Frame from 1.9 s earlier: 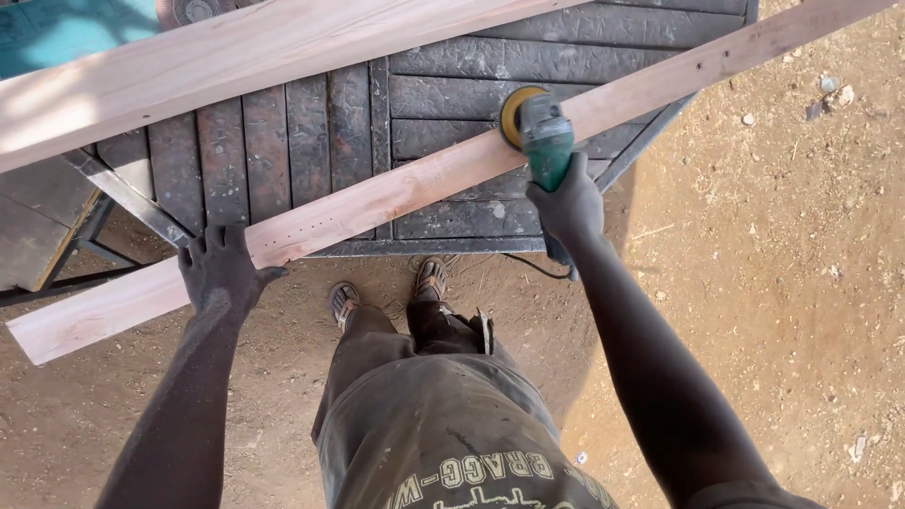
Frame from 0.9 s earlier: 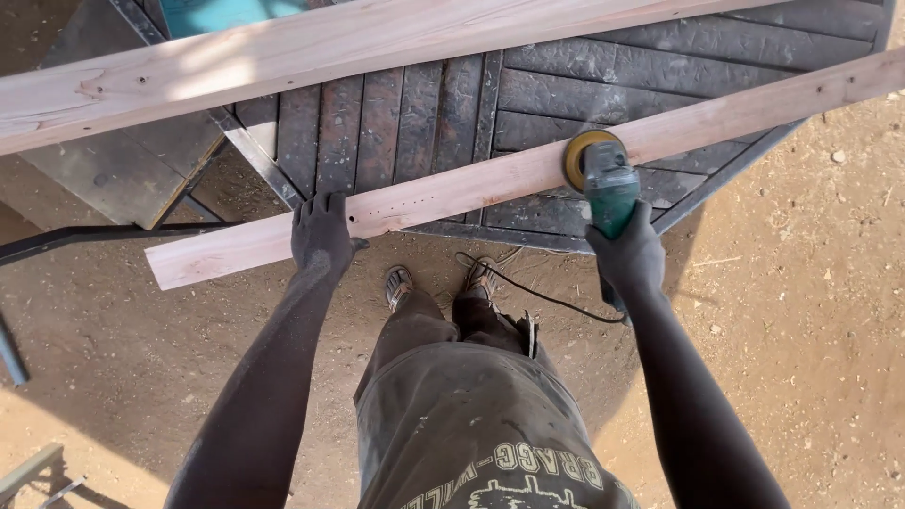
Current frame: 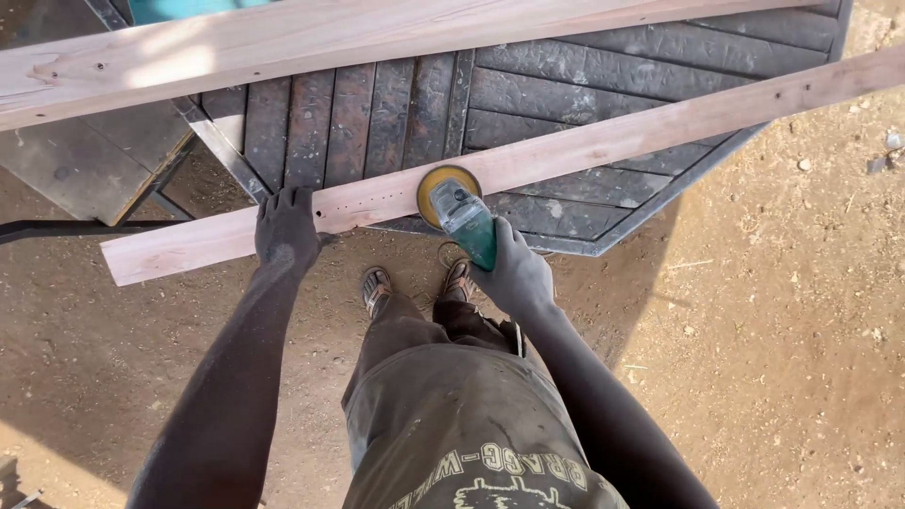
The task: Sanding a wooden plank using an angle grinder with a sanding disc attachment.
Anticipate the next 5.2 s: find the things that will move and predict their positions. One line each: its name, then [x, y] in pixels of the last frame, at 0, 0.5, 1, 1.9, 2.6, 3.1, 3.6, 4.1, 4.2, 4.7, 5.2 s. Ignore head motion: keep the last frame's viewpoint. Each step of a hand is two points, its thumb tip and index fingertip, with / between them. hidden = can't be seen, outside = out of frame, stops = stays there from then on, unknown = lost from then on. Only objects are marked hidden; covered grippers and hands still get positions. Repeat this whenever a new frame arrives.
green angle grinder with sanding disc: [468, 225] [631, 190] [391, 258] [254, 283] [199, 257] [417, 203] [327, 222] [117, 266] [123, 264] [261, 255] [460, 213]
long narrow wooden plank: [484, 173] [481, 171] [467, 178] [452, 181] [393, 199] [427, 189] [403, 191] [381, 194] [376, 196] [407, 185] [455, 182]
left hand: [327, 239]/[306, 195] [329, 236]/[306, 193] [299, 243]/[273, 187] [68, 228]/[111, 245] [10, 260]/[115, 257] [123, 258]/[133, 253] [24, 270]/[118, 258] [27, 284]/[130, 259] [24, 287]/[127, 258] [56, 255]/[127, 257] [117, 243]/[92, 240]
right hand: [476, 267]/[500, 223] [597, 221]/[640, 211] [396, 302]/[423, 261] [265, 327]/[291, 278] [217, 306]/[238, 261] [395, 234]/[440, 214] [307, 263]/[356, 238] [144, 309]/[147, 260] [145, 311]/[154, 262] [263, 302]/[292, 256] [439, 250]/[482, 237]

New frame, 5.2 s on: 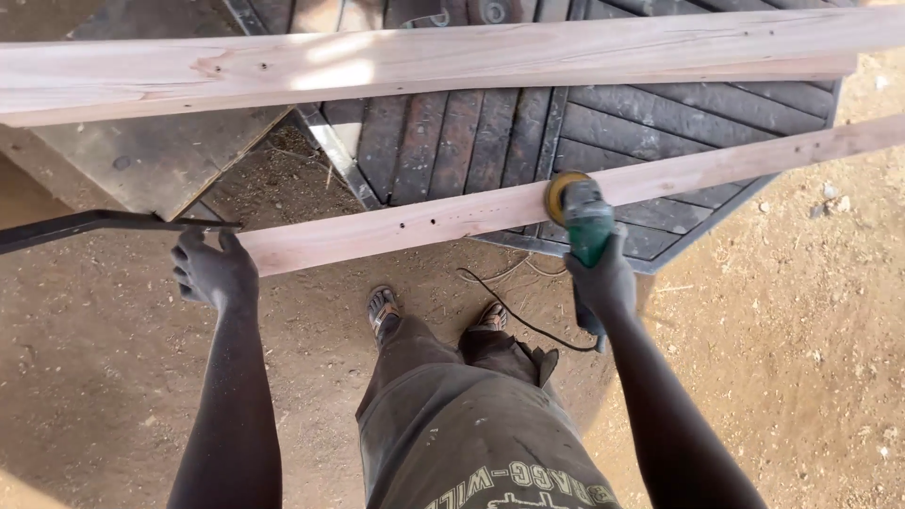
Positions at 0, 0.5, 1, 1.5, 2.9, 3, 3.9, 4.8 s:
green angle grinder with sanding disc: [588, 226] [690, 189] [867, 158] [732, 189] [842, 200] [815, 198] [800, 191] [835, 173]
long narrow wooden plank: [560, 199] [585, 188] [611, 183] [608, 189] [599, 191] [595, 191] [604, 189] [593, 191]
left hand: [233, 234]/[208, 230] [499, 168]/[483, 153] [559, 156]/[550, 159] [559, 165]/[553, 163] [552, 167]/[546, 168] [549, 169]/[543, 170] [565, 166]/[556, 168] [556, 165]/[549, 169]
right hand: [568, 257]/[605, 248] [679, 226]/[703, 208] [830, 181]/[860, 182] [740, 224]/[757, 195] [816, 222]/[843, 218] [796, 223]/[821, 217] [784, 219]/[809, 210] [806, 195]/[835, 195]

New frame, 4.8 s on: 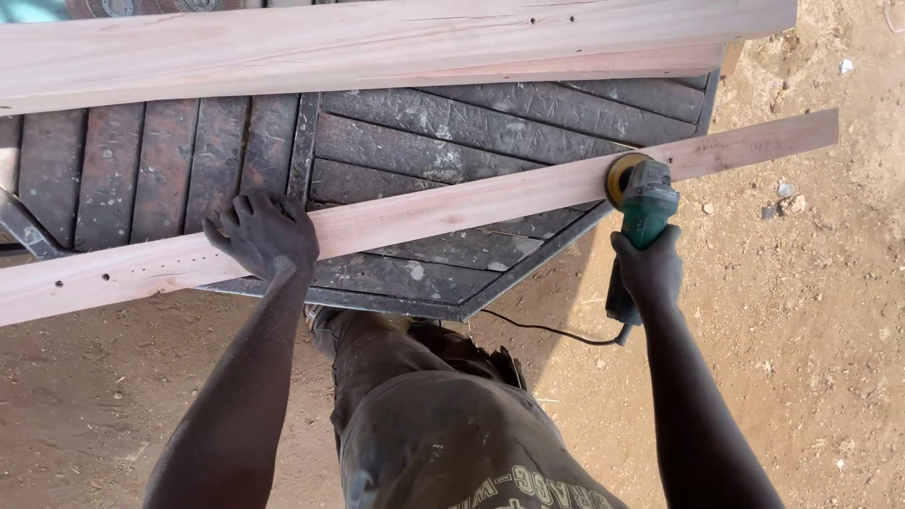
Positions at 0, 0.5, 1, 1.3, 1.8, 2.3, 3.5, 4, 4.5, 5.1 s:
green angle grinder with sanding disc: [646, 208] [326, 266] [474, 258] [478, 249] [231, 281] [486, 240] [671, 185] [698, 167] [679, 201] [538, 220]
long narrow wooden plank: [348, 229] [345, 229] [338, 234] [330, 234] [325, 233] [311, 239] [320, 235] [360, 220] [224, 241] [236, 230]
left hand: [281, 200]/[271, 206] [149, 248]/[108, 229] [162, 301]/[115, 243] [162, 300]/[116, 244] [105, 310]/[74, 254] [100, 308]/[69, 254] [71, 298]/[57, 244] [503, 228]/[505, 160] [383, 248]/[381, 194] [366, 139]/[365, 171]
right hand: [611, 236]/[651, 235] [336, 319]/[367, 272] [448, 294]/[492, 280] [445, 284]/[494, 280] [257, 335]/[277, 287] [452, 272]/[501, 266] [652, 222]/[687, 218] [678, 205]/[712, 193] [660, 235]/[696, 221] [534, 259]/[565, 229]

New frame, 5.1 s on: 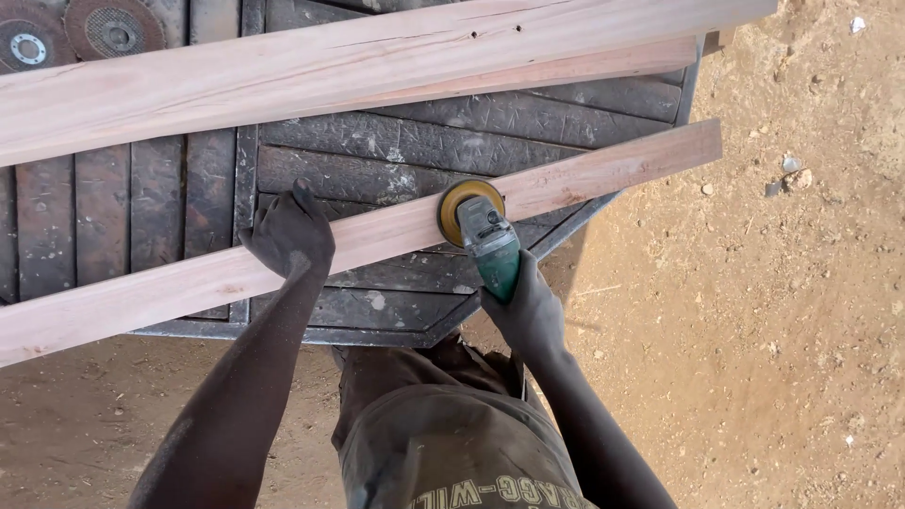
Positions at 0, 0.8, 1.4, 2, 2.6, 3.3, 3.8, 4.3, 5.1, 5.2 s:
green angle grinder with sanding disc: [491, 247] [506, 254] [585, 253] [513, 241] [555, 223] [713, 171] [508, 225] [719, 168] [704, 201] [709, 197]
long narrow wooden plank: [163, 290] [161, 293] [158, 292] [149, 297] [167, 289] [175, 282] [178, 281] [162, 286] [178, 278] [182, 278]
left hand: [298, 176]/[305, 207] [301, 179]/[302, 201] [293, 181]/[297, 200] [296, 186]/[291, 203] [310, 185]/[299, 202] stops
right hand: [487, 290]/[520, 255] [494, 296]/[530, 268] [551, 289]/[594, 279] [505, 285]/[539, 254] [544, 267]/[579, 241] [672, 204]/[719, 199] [517, 271]/[543, 223] [680, 199]/[727, 195] [673, 235]/[715, 228] [675, 230]/[716, 228]

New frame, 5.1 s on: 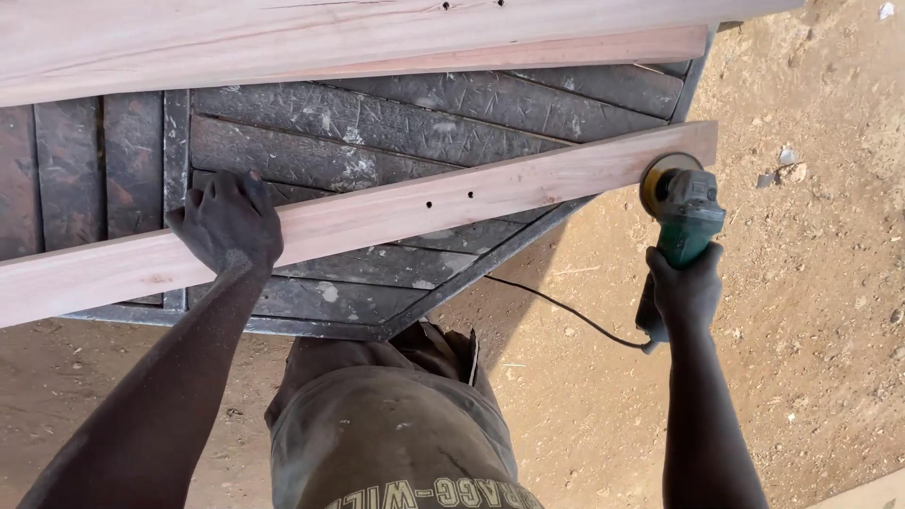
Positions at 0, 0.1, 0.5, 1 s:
green angle grinder with sanding disc: [686, 222] [692, 218] [462, 275] [682, 212]
right hand: [648, 255]/[693, 251] [651, 249]/[693, 251] [472, 321]/[503, 280] [643, 247]/[686, 250]

